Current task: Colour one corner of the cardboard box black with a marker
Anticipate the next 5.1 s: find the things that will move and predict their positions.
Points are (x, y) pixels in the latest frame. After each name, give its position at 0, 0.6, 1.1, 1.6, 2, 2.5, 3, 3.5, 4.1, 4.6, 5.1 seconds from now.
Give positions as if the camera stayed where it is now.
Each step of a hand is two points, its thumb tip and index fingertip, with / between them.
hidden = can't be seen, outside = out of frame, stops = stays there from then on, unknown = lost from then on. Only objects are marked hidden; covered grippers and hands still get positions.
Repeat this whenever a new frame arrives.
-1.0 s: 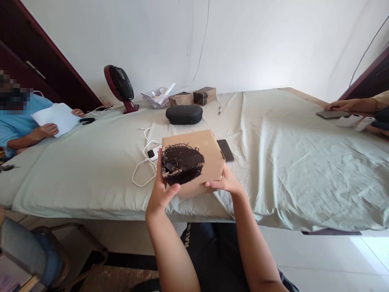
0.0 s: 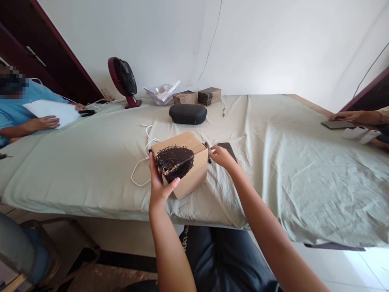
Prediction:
cardboard box with blackened corner: (180, 163) (182, 159) (182, 159) (189, 158) (192, 163) (172, 166) (188, 166) (193, 172) (178, 157) (180, 152) (185, 146)
black marker pen: (208, 154) (212, 149) (212, 152) (237, 164) (215, 187) (216, 184) (239, 172) (230, 185) (230, 158) (209, 159) (220, 150)
black marker cap: (207, 145) (209, 142) hidden hidden hidden (218, 157) (218, 157) (218, 157) (218, 157) (216, 161) (213, 165)
left hand: (180, 176)/(150, 152) (181, 174)/(150, 152) (183, 174)/(153, 152) (190, 174)/(164, 152) (192, 177)/(166, 149) (183, 180)/(172, 152) (183, 187)/(169, 154) (187, 185)/(161, 152) (181, 170)/(150, 154) (179, 166)/(166, 155) (184, 165)/(165, 154)
right hand: (209, 155)/(210, 152) (211, 148)/(210, 150) (210, 153)/(208, 151) (233, 150)/(221, 152) (202, 177)/(202, 175) (204, 177)/(198, 173) (225, 166)/(222, 169) (215, 179)/(212, 180) (225, 153)/(222, 153) (213, 163)/(205, 155) (217, 153)/(216, 146)

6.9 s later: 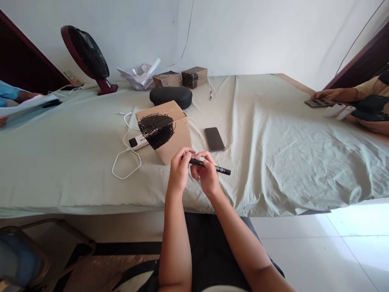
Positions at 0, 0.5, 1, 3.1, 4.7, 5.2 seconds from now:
cardboard box with blackened corner: (164, 132) (164, 132) (164, 132) (164, 132) (187, 130) (185, 135)
black marker pen: (210, 166) (201, 148) (197, 140) stops
black marker cap: (190, 160) (198, 138) (193, 132) stops
black smartphone: (214, 139) (214, 139) (214, 138) (189, 166) hidden hidden
left hand: (191, 152)/(196, 155) (146, 155)/(149, 149) (156, 154)/(150, 149) (172, 152)/(160, 137) unknown
right hand: (202, 160)/(196, 161) (202, 152)/(194, 144) (209, 141)/(216, 137) (199, 155)/(182, 154) (206, 154)/(221, 115) (206, 155)/(217, 116)

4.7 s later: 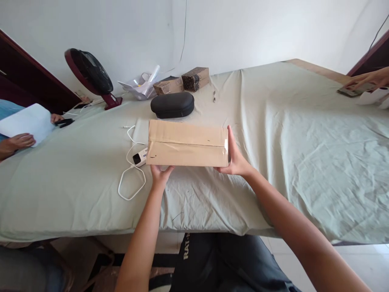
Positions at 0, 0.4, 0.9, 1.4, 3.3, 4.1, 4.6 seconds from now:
cardboard box with blackened corner: (188, 144) (188, 147) (187, 145) (185, 139) (187, 106) (189, 91) (185, 115)
right hand: (212, 172)/(227, 124) (212, 173)/(222, 126) (215, 156)/(221, 127) (232, 146)/(221, 139) (219, 121)/(227, 62) (237, 87)/(236, 78) (234, 110)/(237, 47)

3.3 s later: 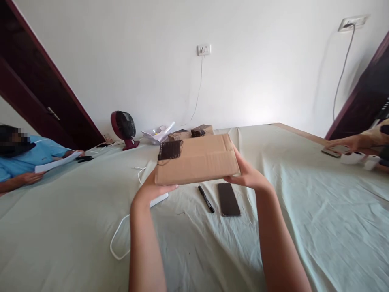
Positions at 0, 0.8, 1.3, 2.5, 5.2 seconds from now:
cardboard box with blackened corner: (196, 160) (198, 150) (193, 166) (191, 160) (203, 156)
right hand: (221, 176)/(225, 137) (233, 156)/(232, 148) (232, 176)/(231, 135) (207, 189)/(220, 134) (204, 184)/(202, 171)

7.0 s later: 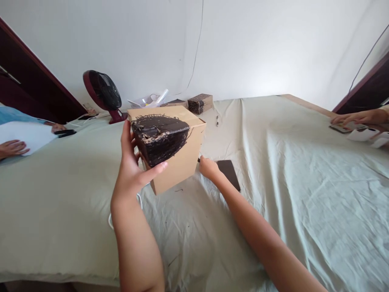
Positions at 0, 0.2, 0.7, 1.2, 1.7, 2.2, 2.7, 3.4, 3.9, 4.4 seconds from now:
cardboard box with blackened corner: (173, 147) (170, 147) (174, 155) (173, 156) (174, 155) (175, 155) (176, 155) stops
black marker pen: (201, 161) (201, 161) (201, 160) (202, 160) (202, 158) (203, 158) (204, 160) (207, 158) stops
black marker cap: (199, 160) (199, 159) (200, 158) (200, 157) (201, 155) (202, 154) (203, 157) (205, 153) stops
right hand: (203, 165)/(201, 164) (202, 163)/(201, 163) (199, 161)/(200, 162) (200, 160)/(201, 161) (201, 159)/(203, 160) (203, 158)/(205, 159) (203, 159)/(203, 161) (204, 152)/(204, 160) (205, 153)/(205, 158) (205, 155)/(204, 157)

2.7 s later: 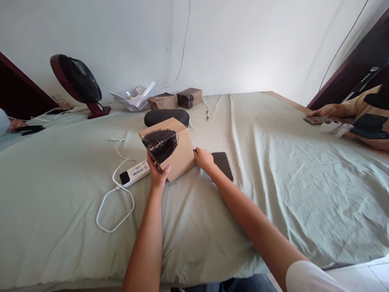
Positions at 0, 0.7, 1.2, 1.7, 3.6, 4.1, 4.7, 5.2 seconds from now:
cardboard box with blackened corner: (168, 148) (170, 149) (169, 149) (170, 149) (175, 141) (177, 144) (176, 143) (187, 146)
black marker pen: (196, 152) (199, 150) (201, 151) (201, 150) (201, 167) stops
black marker cap: (194, 151) (197, 146) (198, 146) (198, 146) hidden (194, 160) (194, 160) hidden
right hand: (195, 152)/(195, 154) (196, 145)/(196, 153) (197, 147)/(196, 151) (197, 149)/(196, 150) (198, 153)/(200, 116) (198, 143)/(198, 117) (199, 144)/(191, 121) (201, 149)/(202, 114)

